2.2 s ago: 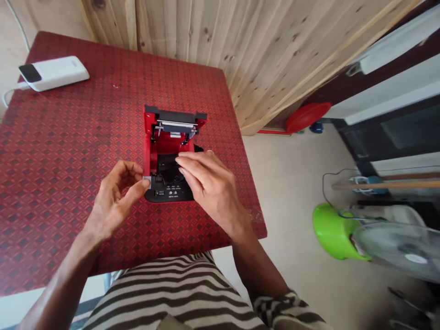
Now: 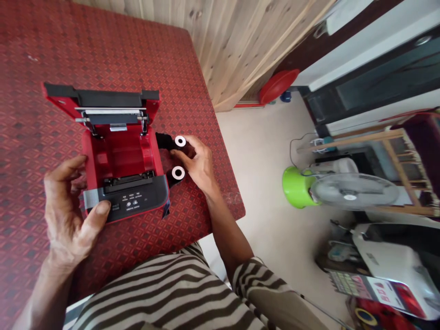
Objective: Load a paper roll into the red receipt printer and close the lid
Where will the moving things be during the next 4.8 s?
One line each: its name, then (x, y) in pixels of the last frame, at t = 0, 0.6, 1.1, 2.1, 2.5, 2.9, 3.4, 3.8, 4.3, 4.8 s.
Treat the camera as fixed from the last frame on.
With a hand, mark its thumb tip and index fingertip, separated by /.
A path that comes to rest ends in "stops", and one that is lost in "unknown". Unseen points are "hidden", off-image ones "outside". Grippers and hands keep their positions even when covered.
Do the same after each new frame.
black paper roll with white end: (177, 142) (182, 185) (143, 204) (122, 213) (139, 182) (139, 182) (135, 191) (135, 187) (132, 177) (131, 171)
right hand: (170, 152)/(174, 140) (158, 228)/(161, 184) (128, 250)/(131, 207) (125, 251)/(122, 206) (135, 222)/(133, 177) (128, 209)/(134, 179) (126, 213)/(131, 188) (127, 209)/(130, 184) (124, 190)/(116, 174) (120, 181)/(117, 169)

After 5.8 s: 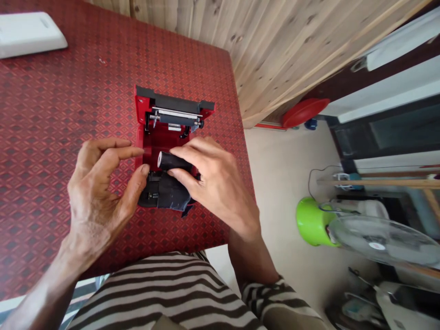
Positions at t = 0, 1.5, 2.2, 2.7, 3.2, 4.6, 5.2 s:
black paper roll with white end: (175, 162) (165, 157) (169, 159) (171, 159) (165, 156) (173, 153) (177, 156)
left hand: (144, 167)/(141, 152) (149, 166)/(149, 163) (153, 174)/(161, 165) (149, 180)/(163, 166) (151, 168)/(156, 157) unknown
right hand: (170, 168)/(166, 160) (158, 184)/(161, 179) (181, 174)/(175, 167) (193, 164)/(187, 161) (177, 149)/(173, 157) (186, 160)/(177, 165) (183, 171)/(171, 173)

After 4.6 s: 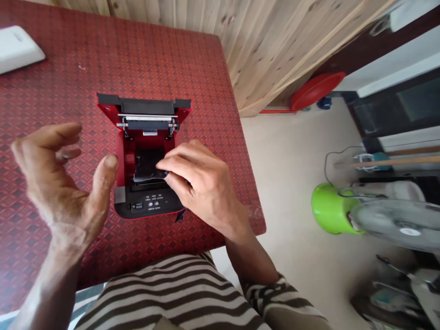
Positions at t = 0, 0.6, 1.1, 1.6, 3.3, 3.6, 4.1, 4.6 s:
red and black receipt printer with hinged lid: (146, 151) (149, 153) (155, 155) (157, 171) stops
black paper roll with white end: (149, 161) (154, 163) (157, 165) (158, 168) hidden hidden hidden hidden
right hand: (163, 167)/(156, 173) (161, 179)/(152, 181) (165, 181)/(157, 184) (172, 187)/(159, 188) (170, 203)/(168, 206) (169, 204)/(173, 212) (170, 204)/(173, 211) (173, 202)/(176, 206)

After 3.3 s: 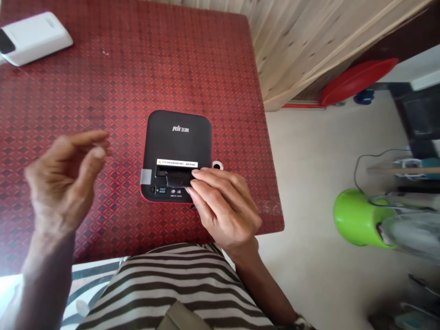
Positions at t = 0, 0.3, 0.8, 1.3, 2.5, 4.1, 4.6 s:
right hand: (190, 186)/(189, 188) (189, 187)/(193, 194) (191, 186)/(195, 193) (194, 185)/(198, 188) (173, 143)/(164, 148) (236, 159)/(238, 137) (225, 178)/(229, 181)

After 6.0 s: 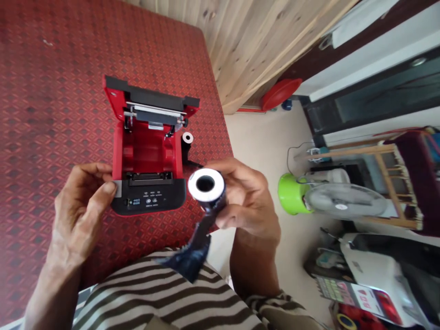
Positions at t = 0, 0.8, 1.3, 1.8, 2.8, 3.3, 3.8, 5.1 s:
red and black receipt printer with hinged lid: (149, 150) (149, 150) (149, 150) (149, 150) (149, 150) (149, 150) (149, 150) (157, 161)
black paper roll with white end: (208, 190) (163, 194) (156, 149) (148, 149) (147, 149) (147, 151) (147, 150) hidden
left hand: (112, 182)/(111, 173) (111, 184)/(110, 179) (112, 183)/(113, 179) (111, 183)/(112, 180) (112, 183)/(113, 178) (111, 181)/(114, 178) (111, 181)/(115, 178) (113, 163)/(126, 117)
right hand: (207, 224)/(200, 173) (161, 212)/(160, 193) (154, 157)/(155, 146) (149, 155)/(149, 149) (150, 153)/(149, 144) (146, 165)/(153, 168) (164, 162)/(159, 158) (194, 170)/(189, 151)

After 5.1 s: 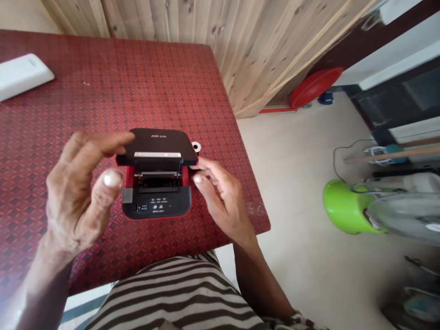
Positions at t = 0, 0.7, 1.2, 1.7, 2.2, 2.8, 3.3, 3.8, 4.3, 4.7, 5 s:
red and black receipt printer with hinged lid: (157, 171) (158, 170) (157, 156) stops
left hand: (117, 173)/(131, 137) (155, 221)/(153, 176) unknown
right hand: (195, 178)/(191, 161) (179, 193)/(174, 173) (190, 199)/(193, 170) (190, 197)/(190, 174) (190, 195)/(190, 171) (190, 196)/(190, 172) (188, 198)/(190, 175) (166, 193)/(157, 188) (154, 159)/(145, 155) stops

